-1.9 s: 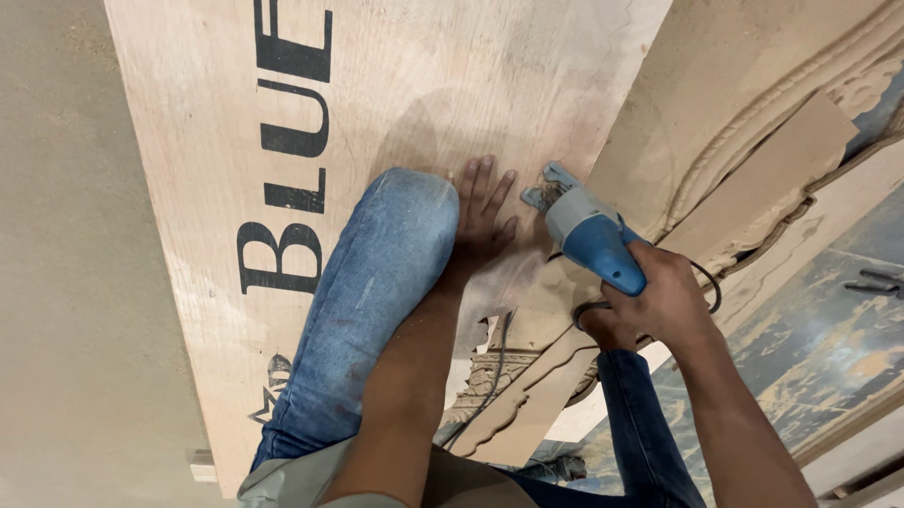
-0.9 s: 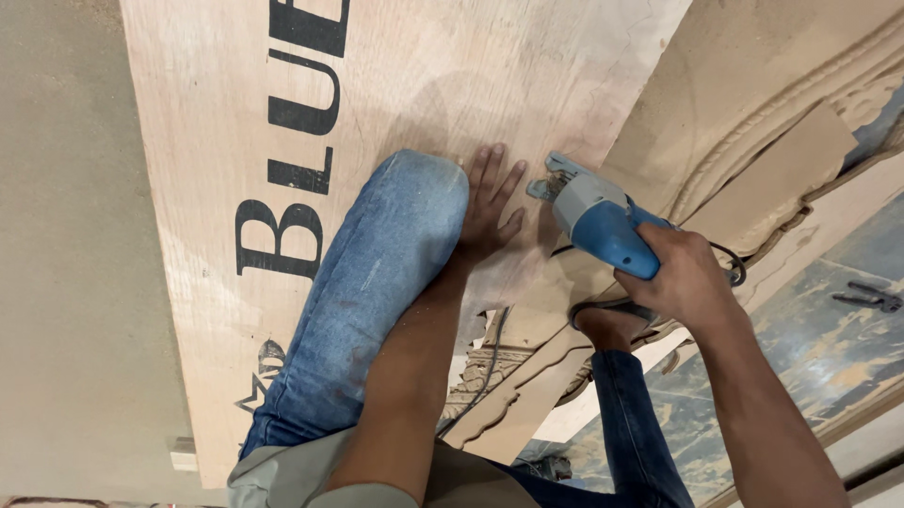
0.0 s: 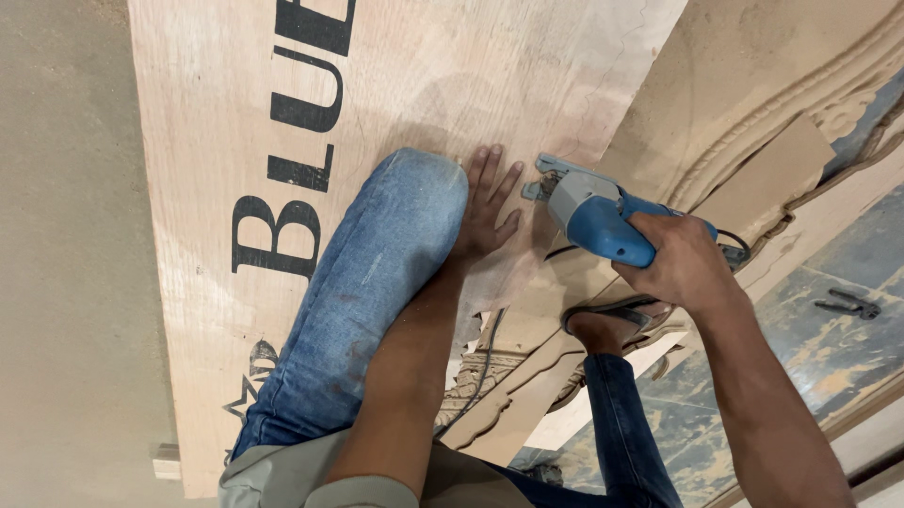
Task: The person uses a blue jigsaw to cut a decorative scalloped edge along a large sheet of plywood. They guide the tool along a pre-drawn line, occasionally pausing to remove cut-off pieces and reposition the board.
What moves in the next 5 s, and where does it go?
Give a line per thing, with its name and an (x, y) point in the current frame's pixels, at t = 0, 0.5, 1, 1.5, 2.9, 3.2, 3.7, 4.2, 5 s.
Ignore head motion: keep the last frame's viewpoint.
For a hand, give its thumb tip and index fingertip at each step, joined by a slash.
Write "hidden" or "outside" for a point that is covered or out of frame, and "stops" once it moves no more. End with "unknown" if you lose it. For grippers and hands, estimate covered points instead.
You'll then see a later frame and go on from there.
left hand: (521, 211)/(521, 166) (520, 213)/(520, 165) (521, 215)/(519, 163) (533, 204)/(546, 143) (529, 204)/(557, 152) (525, 201)/(555, 150) (525, 201)/(554, 149) (523, 200)/(553, 148) (525, 202)/(560, 155)
right hand: (620, 260)/(632, 238) (623, 258)/(632, 232) (619, 265)/(629, 250) (610, 271)/(625, 256) (608, 273)/(621, 253) (603, 269)/(618, 251) (603, 266)/(618, 248) (605, 266)/(622, 249) (598, 272)/(616, 257)

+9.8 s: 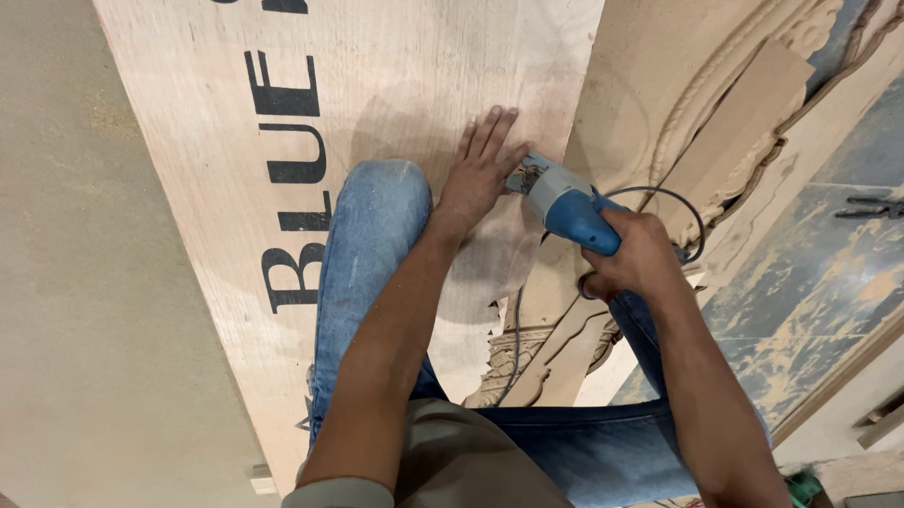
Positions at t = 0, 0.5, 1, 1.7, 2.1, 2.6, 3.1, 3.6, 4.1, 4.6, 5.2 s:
blue corded jigsaw: (568, 207) (562, 207) (560, 206) (568, 207) (560, 207) (555, 214) (549, 213) (541, 216) (533, 219) (531, 219) (523, 230)
left hand: (511, 188)/(531, 143) (501, 180)/(530, 138) (502, 184)/(525, 138) (506, 193)/(526, 144) (508, 194)/(493, 132) (492, 175)/(484, 133) (489, 177)/(484, 135) (488, 174)/(482, 137) (485, 174)/(480, 139) (479, 179)/(472, 144) (477, 188)/(471, 150)
right hand: (587, 248)/(596, 228) (579, 248)/(586, 229) (579, 245)/(585, 219) (590, 256)/(602, 230) (580, 253)/(587, 238) (571, 251)/(581, 242) (556, 253)/(570, 234) (537, 254)/(548, 241) (524, 255)/(535, 254) (522, 256)/(532, 249) (512, 262)/(523, 253)

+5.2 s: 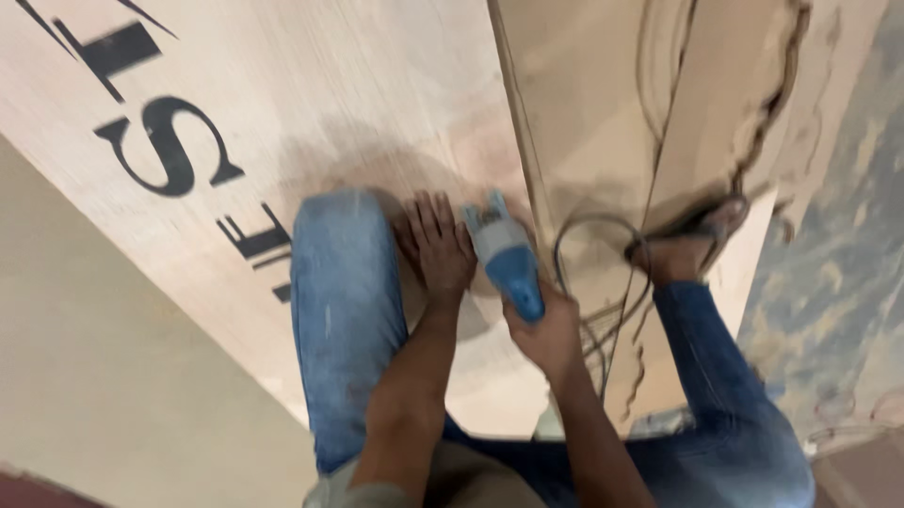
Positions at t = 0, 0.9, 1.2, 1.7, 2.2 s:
left hand: (461, 224)/(440, 194) (448, 177)/(440, 140) (447, 181)/(436, 144) stops
right hand: (505, 295)/(516, 279) (493, 304)/(504, 288) (492, 308)/(503, 292) (489, 307)/(501, 291) (483, 306)/(491, 295)

